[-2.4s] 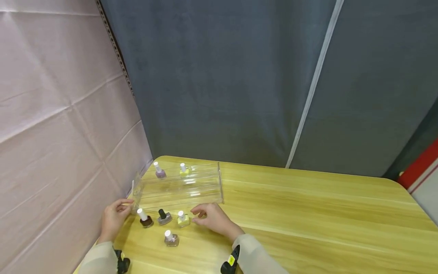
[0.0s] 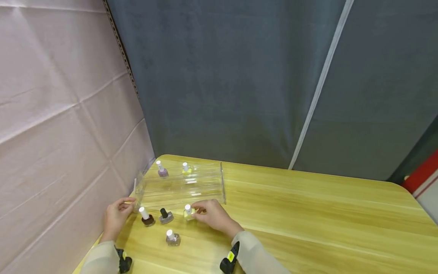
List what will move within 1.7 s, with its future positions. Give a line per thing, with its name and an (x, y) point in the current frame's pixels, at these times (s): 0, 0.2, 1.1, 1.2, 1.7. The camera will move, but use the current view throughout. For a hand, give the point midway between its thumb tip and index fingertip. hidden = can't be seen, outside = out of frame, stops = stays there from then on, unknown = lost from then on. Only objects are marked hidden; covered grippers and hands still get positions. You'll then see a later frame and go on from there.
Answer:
yellow nail polish bottle with white cap: (190, 212) (191, 211) (198, 190) (200, 188) (203, 181)
right hand: (189, 214) (191, 212) (199, 192) (201, 191) (203, 182)

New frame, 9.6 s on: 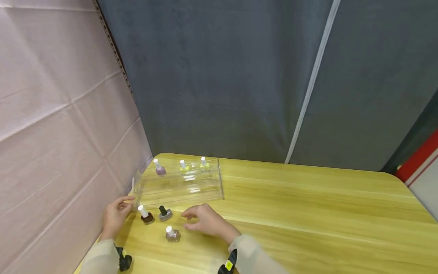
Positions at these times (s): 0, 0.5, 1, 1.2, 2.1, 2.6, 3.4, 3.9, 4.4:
mauve-brown nail polish bottle with white cap: (172, 234) (172, 234) (172, 235) (171, 235) (171, 234) (174, 229) (184, 213) (185, 202) (183, 194)
right hand: (180, 224) (176, 233) (173, 238) (172, 239) (173, 239) (176, 232) (186, 216) (187, 206) (185, 196)

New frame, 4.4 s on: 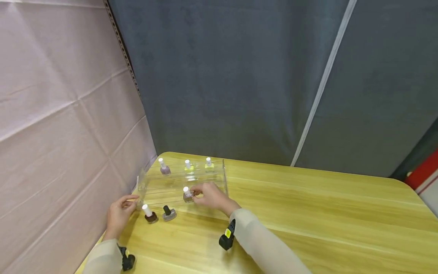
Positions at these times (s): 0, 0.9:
mauve-brown nail polish bottle with white cap: (188, 195) (187, 183)
right hand: (190, 196) (189, 185)

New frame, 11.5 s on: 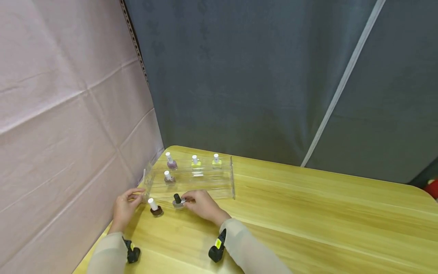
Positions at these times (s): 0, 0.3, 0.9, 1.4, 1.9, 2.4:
gray nail polish bottle with black cap: (179, 201) (182, 196) (186, 189) (190, 183) (192, 177) (193, 175)
right hand: (180, 203) (183, 199) (188, 191) (192, 185) (194, 180) (195, 177)

